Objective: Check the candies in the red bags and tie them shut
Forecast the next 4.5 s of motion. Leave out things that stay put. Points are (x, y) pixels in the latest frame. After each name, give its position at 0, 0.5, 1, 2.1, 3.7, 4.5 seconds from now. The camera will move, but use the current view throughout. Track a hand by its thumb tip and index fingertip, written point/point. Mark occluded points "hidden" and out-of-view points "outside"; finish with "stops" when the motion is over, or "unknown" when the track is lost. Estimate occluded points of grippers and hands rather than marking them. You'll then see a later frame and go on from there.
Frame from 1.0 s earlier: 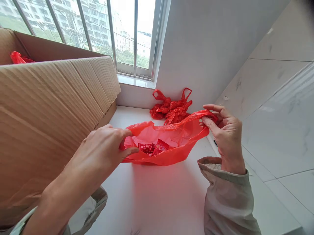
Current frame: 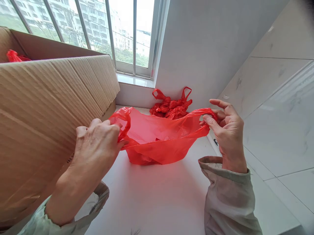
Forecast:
red plastic bag of candies: (159, 139) (158, 141) (158, 149) (154, 164) (152, 171) (152, 160)
left hand: (125, 136)/(120, 141) (124, 108)/(123, 111) (131, 118)/(119, 103) (166, 143)/(154, 129) (153, 146)/(162, 146) (142, 125)/(156, 133)
right hand: (204, 116)/(210, 102) (208, 115)/(212, 105) (215, 112)/(216, 110) (188, 120)/(188, 119) (162, 134)/(150, 133) (172, 132)/(172, 139)

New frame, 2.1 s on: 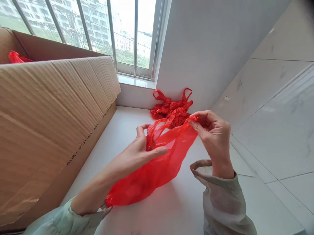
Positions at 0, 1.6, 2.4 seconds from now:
red plastic bag of candies: (155, 166) (153, 174) (153, 162)
left hand: (167, 145)/(155, 131) (154, 148)/(163, 148) (144, 127)/(157, 135)
right hand: (189, 122)/(190, 120) (163, 136)/(151, 134) (174, 133)/(173, 141)

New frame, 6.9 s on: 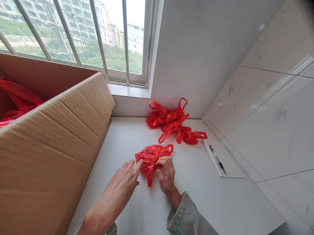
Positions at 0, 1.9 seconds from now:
red plastic bag of candies: (152, 158) (152, 149)
left hand: (131, 180)/(142, 168) (127, 127)/(127, 129)
right hand: (159, 169)/(156, 167) (179, 140)/(183, 139)

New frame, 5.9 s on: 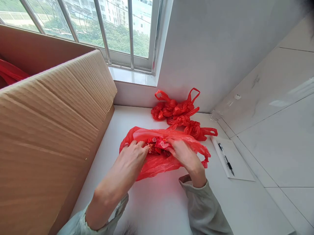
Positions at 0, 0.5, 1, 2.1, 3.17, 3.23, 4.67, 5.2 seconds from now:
pink candy packet with white heart: (163, 143) hidden hidden (167, 150) (161, 149) stops
dark red candy packet with gold print: (151, 148) (151, 154) (151, 161) stops
left hand: (139, 156)/(145, 159) (143, 150)/(152, 153) (160, 150)/(153, 152) (147, 139)/(146, 147) unknown
right hand: (169, 150)/(164, 147) (177, 144)/(170, 146) (167, 139)/(165, 140) (172, 136)/(170, 136) (166, 147)/(166, 148) (165, 148)/(166, 149) (165, 146)/(169, 147) (167, 144)/(171, 146)

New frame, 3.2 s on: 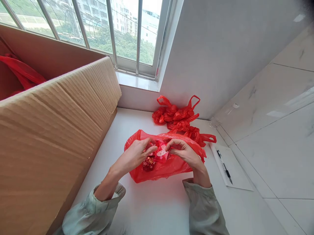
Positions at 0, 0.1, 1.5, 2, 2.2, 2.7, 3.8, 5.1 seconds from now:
right hand: (167, 150)/(167, 151) (166, 151)/(166, 152) (165, 149)/(170, 150) (167, 147)/(171, 150) (168, 146)/(172, 149) (168, 146)/(168, 147) (168, 145)/(166, 146) (166, 153)/(164, 143)

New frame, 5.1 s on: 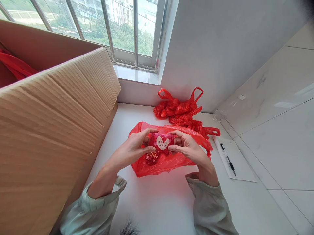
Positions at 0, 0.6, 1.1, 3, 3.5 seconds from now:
pink candy packet with white heart: (162, 142) (161, 145) (160, 146) (161, 156) (161, 156)
left hand: (156, 146)/(160, 133) (162, 142)/(157, 145) (161, 140)/(159, 146) (144, 145)/(147, 138) (151, 147)/(154, 140)
right hand: (168, 147)/(166, 137) (166, 151)/(163, 142) (166, 142)/(165, 147) (166, 143)/(169, 150) (161, 138)/(160, 138)

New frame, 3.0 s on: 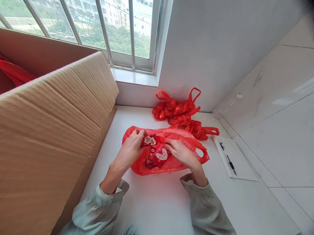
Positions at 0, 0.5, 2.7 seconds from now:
dark red candy packet with white label: (150, 140) (155, 141) (146, 150)
left hand: (143, 147)/(146, 140) (150, 149)/(153, 142) (139, 146)/(146, 145)
right hand: (165, 144)/(168, 152) (160, 140)/(158, 140) unknown

